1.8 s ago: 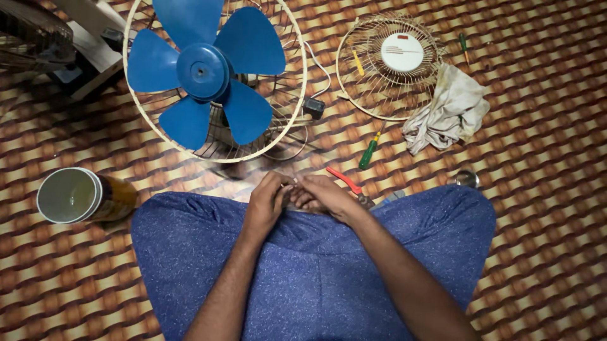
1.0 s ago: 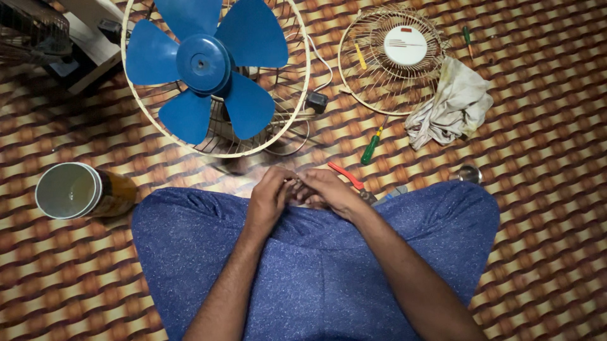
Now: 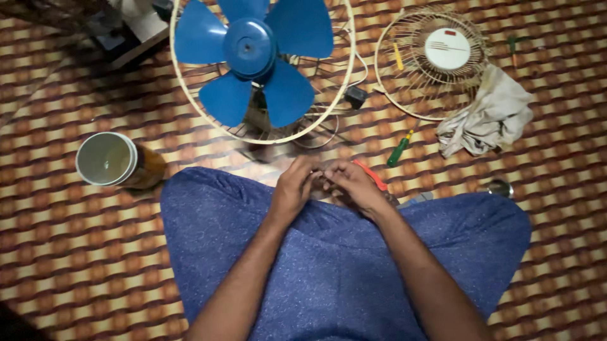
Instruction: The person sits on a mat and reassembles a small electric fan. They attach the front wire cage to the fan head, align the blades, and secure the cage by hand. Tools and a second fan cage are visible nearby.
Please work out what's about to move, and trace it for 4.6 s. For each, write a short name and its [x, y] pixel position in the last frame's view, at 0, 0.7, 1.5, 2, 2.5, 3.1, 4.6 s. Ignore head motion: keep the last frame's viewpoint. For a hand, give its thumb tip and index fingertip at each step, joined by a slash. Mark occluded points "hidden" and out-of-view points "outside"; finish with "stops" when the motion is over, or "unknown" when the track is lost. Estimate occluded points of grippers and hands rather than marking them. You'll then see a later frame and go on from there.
left hand: [315, 177]/[319, 165] [317, 177]/[319, 165] [319, 176]/[318, 166] [316, 175]/[317, 167] [316, 176]/[314, 166] [314, 173]/[314, 165] [245, 98]/[198, 4]
right hand: [328, 172]/[323, 174] [326, 180]/[328, 172] [327, 178]/[328, 170] [328, 174]/[324, 174] [326, 179]/[328, 167] [326, 176]/[323, 173] [344, 129]/[346, 121]

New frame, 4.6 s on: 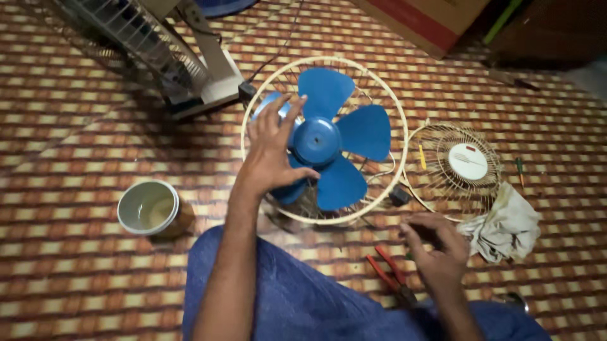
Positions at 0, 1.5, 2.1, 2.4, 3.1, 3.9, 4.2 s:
small electric fan with blue blades and rear wire cage: [322, 142] [329, 145] [342, 147] [351, 155] [329, 159] [339, 161] [341, 162]
left hand: [318, 180]/[306, 100] [325, 166]/[324, 114] [336, 173]/[330, 115] [320, 183]/[308, 166] [321, 221]/[308, 182] [340, 195]/[329, 176] [347, 201]/[339, 171]
right hand: [407, 225]/[411, 219] [415, 170]/[425, 166] [404, 183]/[413, 175] [417, 190]/[427, 182] [412, 217]/[421, 209] [402, 212]/[410, 207] [406, 209]/[415, 201]

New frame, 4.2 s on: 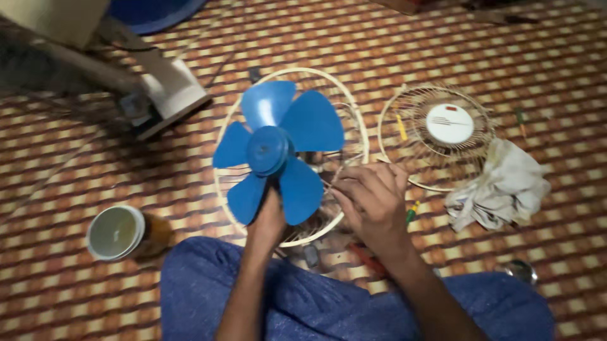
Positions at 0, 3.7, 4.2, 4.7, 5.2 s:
small electric fan with blue blades and rear wire cage: [283, 154] [323, 182] [322, 179] [290, 173] [298, 151]
left hand: [295, 193]/[280, 164] [300, 189]/[308, 199] [303, 189]/[304, 193] [291, 205]/[283, 198] [309, 203]/[302, 185]

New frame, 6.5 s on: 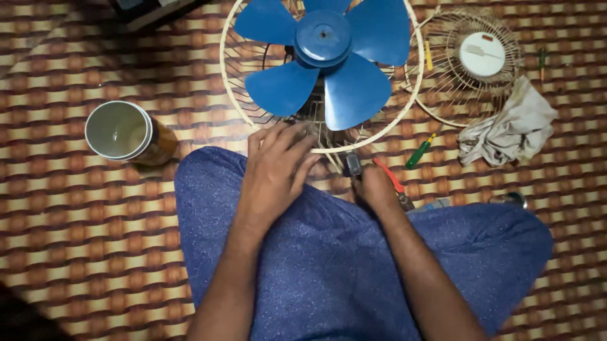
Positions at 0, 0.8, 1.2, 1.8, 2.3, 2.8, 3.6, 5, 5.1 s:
small electric fan with blue blades and rear wire cage: [322, 52] [323, 48] [330, 50] [324, 52] [332, 47] [340, 48] [365, 56] [312, 66] [306, 66]
left hand: [314, 159]/[314, 134] [357, 177]/[353, 151] [356, 177]/[350, 152] [442, 161]/[431, 105] [417, 114]/[415, 90] [395, 119]/[383, 117] [363, 120]/[362, 109] [249, 130]/[272, 126] [238, 127]/[264, 121]
right hand: [353, 179]/[359, 175] [371, 102]/[370, 89] [362, 97]/[362, 85] [372, 96]/[371, 88] [359, 89]/[358, 82] [364, 96]/[370, 81] [380, 82]/[379, 77] [367, 105]/[370, 100] [365, 111]/[370, 104]

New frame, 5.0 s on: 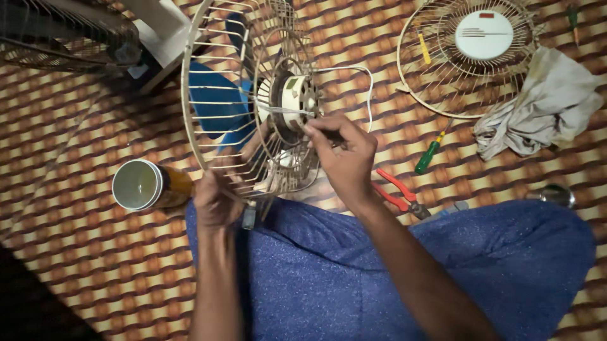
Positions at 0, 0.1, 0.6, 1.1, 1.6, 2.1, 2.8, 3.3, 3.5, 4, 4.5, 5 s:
small electric fan with blue blades and rear wire cage: [258, 102] [252, 103] [237, 103] [232, 109] [231, 109] [229, 110] [229, 110] [231, 111] [229, 111] [226, 111] [228, 110] [234, 109]
tiny metal screw: [304, 126] [298, 132] [267, 135] hidden hidden hidden hidden hidden hidden hidden hidden hidden
left hand: [207, 173]/[233, 163] [196, 172]/[225, 160] [177, 171]/[213, 172] [184, 173]/[222, 168] [186, 173]/[222, 177] [187, 174]/[222, 175] [190, 176]/[221, 175] [192, 176]/[223, 175] [189, 179]/[221, 179] [189, 179]/[221, 177] [189, 178]/[221, 176] [195, 179]/[228, 167]
right hand: [309, 129]/[310, 123] [304, 136]/[306, 129] [277, 134]/[270, 122] [249, 122]/[239, 115] [249, 123]/[236, 114] [245, 118]/[243, 115] [252, 129]/[245, 115] [258, 130]/[243, 115] [257, 126]/[248, 111] [252, 119]/[246, 102] [251, 124]/[255, 111] [249, 126]/[248, 107]

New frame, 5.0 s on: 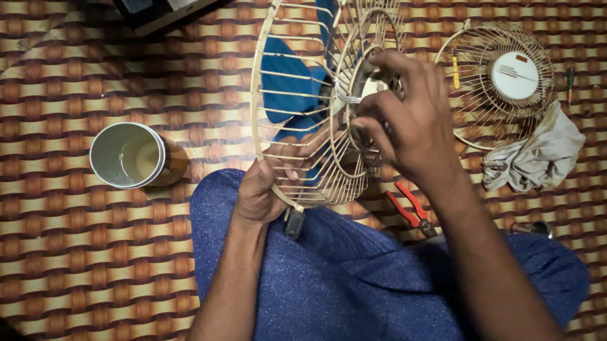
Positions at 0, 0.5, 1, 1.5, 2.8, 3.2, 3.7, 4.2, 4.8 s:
small electric fan with blue blades and rear wire cage: [327, 97] [327, 98] [327, 99] [328, 99] [328, 100] [327, 98] [327, 97] [314, 91] [322, 112]
left hand: [262, 165]/[295, 158] [263, 167]/[297, 157] [260, 168]/[290, 176] [260, 167]/[292, 170] [263, 168]/[296, 164] [261, 170]/[290, 175] [258, 166]/[290, 157] [239, 152]/[268, 156] [237, 190]/[236, 178]
right hand: [355, 123]/[368, 104] [366, 140]/[370, 120] [360, 144]/[365, 113] [360, 144]/[365, 112] [360, 145]/[362, 114] [365, 144]/[368, 112] [402, 133]/[409, 105] [372, 186]/[384, 167] [371, 187]/[392, 156]

